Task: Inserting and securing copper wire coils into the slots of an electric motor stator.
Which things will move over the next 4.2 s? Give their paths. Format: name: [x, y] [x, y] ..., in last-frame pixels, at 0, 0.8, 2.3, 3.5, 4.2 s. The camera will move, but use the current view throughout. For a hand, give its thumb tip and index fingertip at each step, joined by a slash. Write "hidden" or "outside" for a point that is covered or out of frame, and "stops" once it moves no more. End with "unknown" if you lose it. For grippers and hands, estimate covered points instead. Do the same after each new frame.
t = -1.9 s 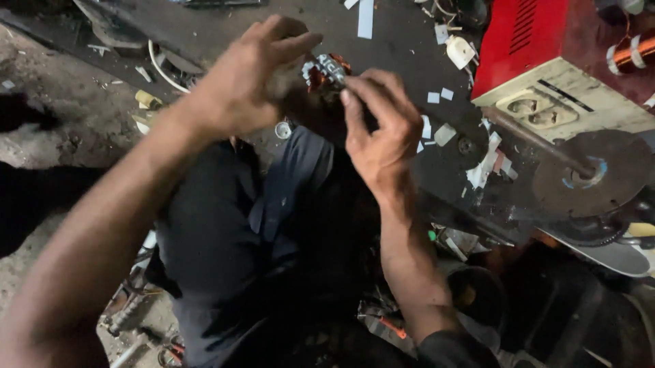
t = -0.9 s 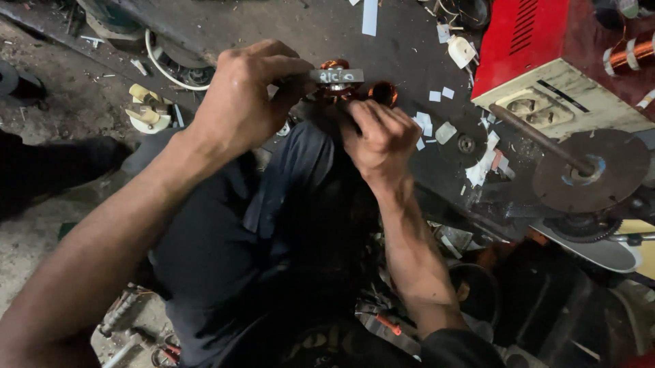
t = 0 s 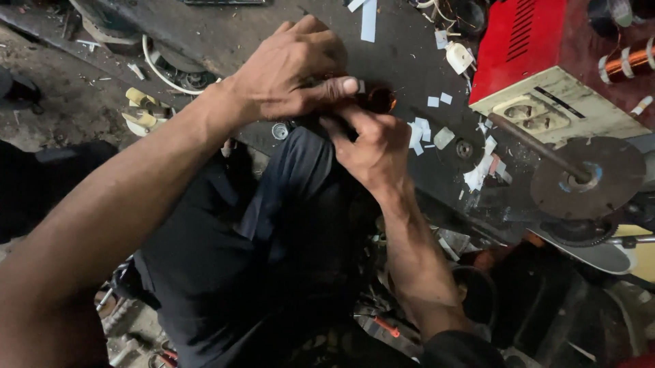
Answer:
motor stator with copper windings: [340, 87] [336, 80] [334, 72] stops
left hand: [354, 92]/[331, 89] [358, 85]/[333, 76] [350, 72]/[338, 74] [354, 75]/[345, 69] [353, 80]/[342, 79]
right hand: [329, 120]/[334, 111] [324, 114]/[337, 122] [312, 117]/[327, 105] [329, 112]/[338, 105] [323, 118]/[333, 108]

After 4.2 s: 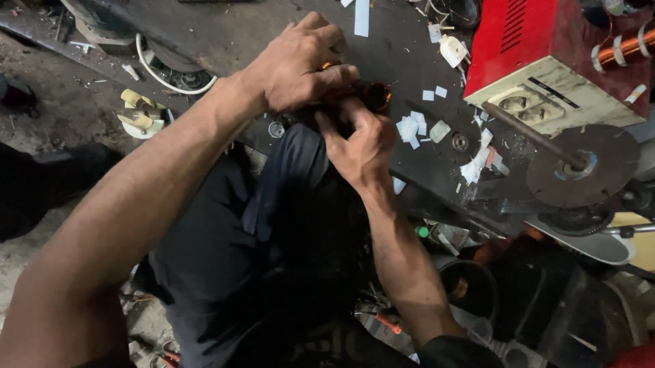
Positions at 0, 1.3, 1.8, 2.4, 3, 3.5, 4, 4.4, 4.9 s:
left hand: [350, 78]/[339, 78] [322, 125]/[349, 86] [319, 105]/[338, 72] [318, 91]/[328, 75] [319, 96]/[326, 82] [320, 91]/[333, 75] [321, 97]/[329, 87] [311, 117]/[339, 97] [311, 100]/[314, 41]
right hand: [321, 116]/[331, 106] [334, 114]/[337, 100] [336, 113]/[341, 93] [334, 113]/[340, 105] [337, 112]/[340, 102] [356, 111]/[350, 97] [350, 114]/[341, 91] [354, 79]/[354, 71] [359, 96]/[375, 74]

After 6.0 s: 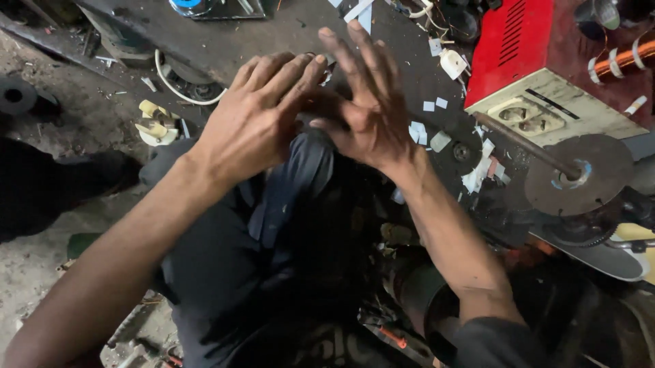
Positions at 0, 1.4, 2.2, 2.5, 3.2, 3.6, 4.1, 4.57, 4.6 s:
left hand: [306, 116]/[318, 55] [300, 108]/[297, 92] [298, 107]/[299, 95] [300, 108]/[295, 99] [291, 112]/[325, 66] [297, 113]/[317, 74] [319, 49]/[318, 40] [313, 54]/[305, 53] [313, 54]/[305, 54]
right hand: [306, 122]/[301, 93] [337, 94]/[316, 92] [340, 87]/[334, 97] [325, 85]/[309, 91] [332, 129]/[328, 115] [332, 121]/[325, 105] [325, 110]/[332, 107] [337, 111]/[342, 106] [338, 110]/[342, 103]

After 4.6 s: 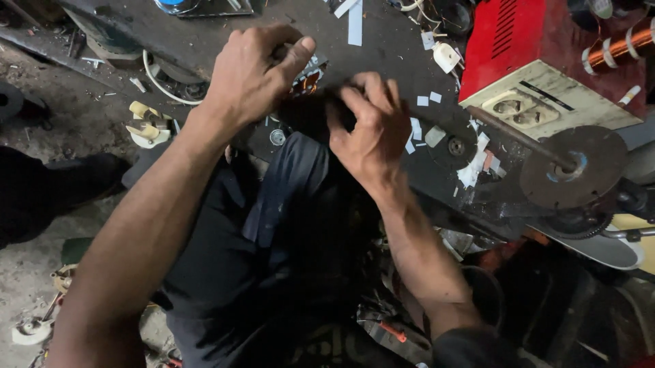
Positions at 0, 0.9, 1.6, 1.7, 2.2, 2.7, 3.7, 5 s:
left hand: [306, 47]/[298, 47] [305, 44]/[299, 49] [313, 49]/[311, 24] [311, 46]/[307, 21] [310, 44]/[312, 32] [312, 47]/[311, 38] [312, 45]/[310, 50] [306, 53]/[296, 39]
right hand: [333, 104]/[337, 97] [308, 96]/[321, 95] [315, 113]/[309, 95] [313, 107]/[311, 97] [312, 106]/[311, 99] [311, 99]/[309, 101] [331, 232]/[324, 226] [319, 106]/[318, 103]

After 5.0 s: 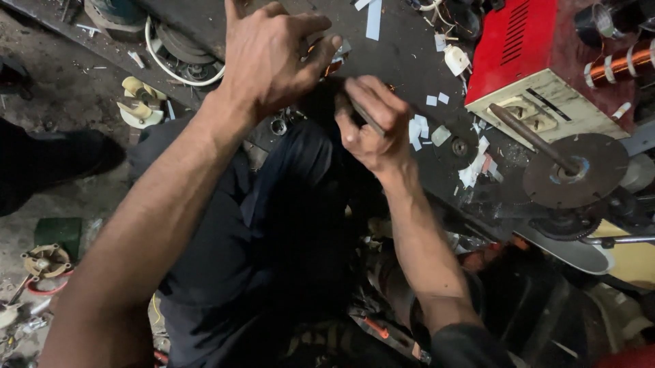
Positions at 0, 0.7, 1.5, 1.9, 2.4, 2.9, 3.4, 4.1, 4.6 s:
thin flat brown stick tool: [364, 113] [386, 114] [375, 117] [347, 140] [349, 138] [372, 114] [354, 129] [374, 128] [371, 119]
left hand: [336, 41]/[324, 26] [333, 42]/outside [335, 41]/[335, 11] [338, 39]/[333, 19] [335, 41]/[334, 24] [335, 41]/[339, 31] [333, 42]/[334, 37] [334, 43]/[317, 24] [335, 47]/[314, 33]
right hand: [343, 96]/[342, 92] [358, 93]/[358, 80] [350, 98]/[351, 84] [335, 105]/[332, 108] [333, 110]/[330, 110] [346, 100]/[344, 86] [345, 112]/[341, 101] [350, 111]/[351, 94] [345, 103]/[350, 82]

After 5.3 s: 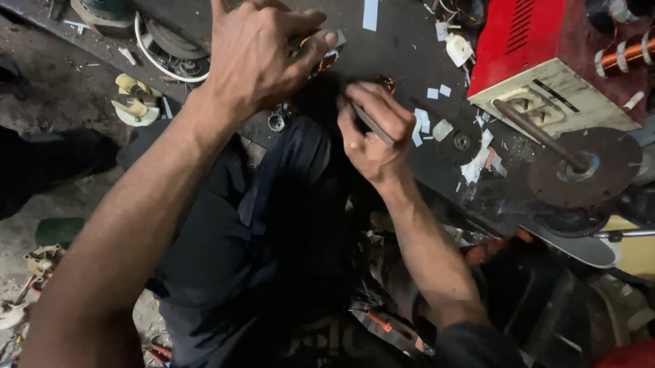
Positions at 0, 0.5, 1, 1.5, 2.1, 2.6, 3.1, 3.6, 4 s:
motor stator with copper windings: [322, 50] [320, 54] [314, 53] [315, 53] [312, 58] [313, 53] stops
thin flat brown stick tool: [370, 123] [363, 113] [362, 111] [366, 108] [352, 128] [362, 110] [359, 121] [322, 114] [322, 111]
left hand: [334, 35]/[315, 24] [315, 48]/[313, 25] [303, 58]/[316, 25] [303, 59]/[313, 20] [289, 60]/[334, 33] [293, 50]/[331, 38] [289, 48]/[326, 31] [295, 48]/[328, 32] [289, 47]/[324, 34]
right hand: [346, 103]/[345, 89] [339, 100]/[336, 80] [341, 98]/[341, 82] [345, 95]/[344, 80] [335, 106]/[333, 99] [339, 97]/[336, 79] [358, 121]/[346, 110] [337, 86]/[333, 92] [339, 86]/[340, 106]

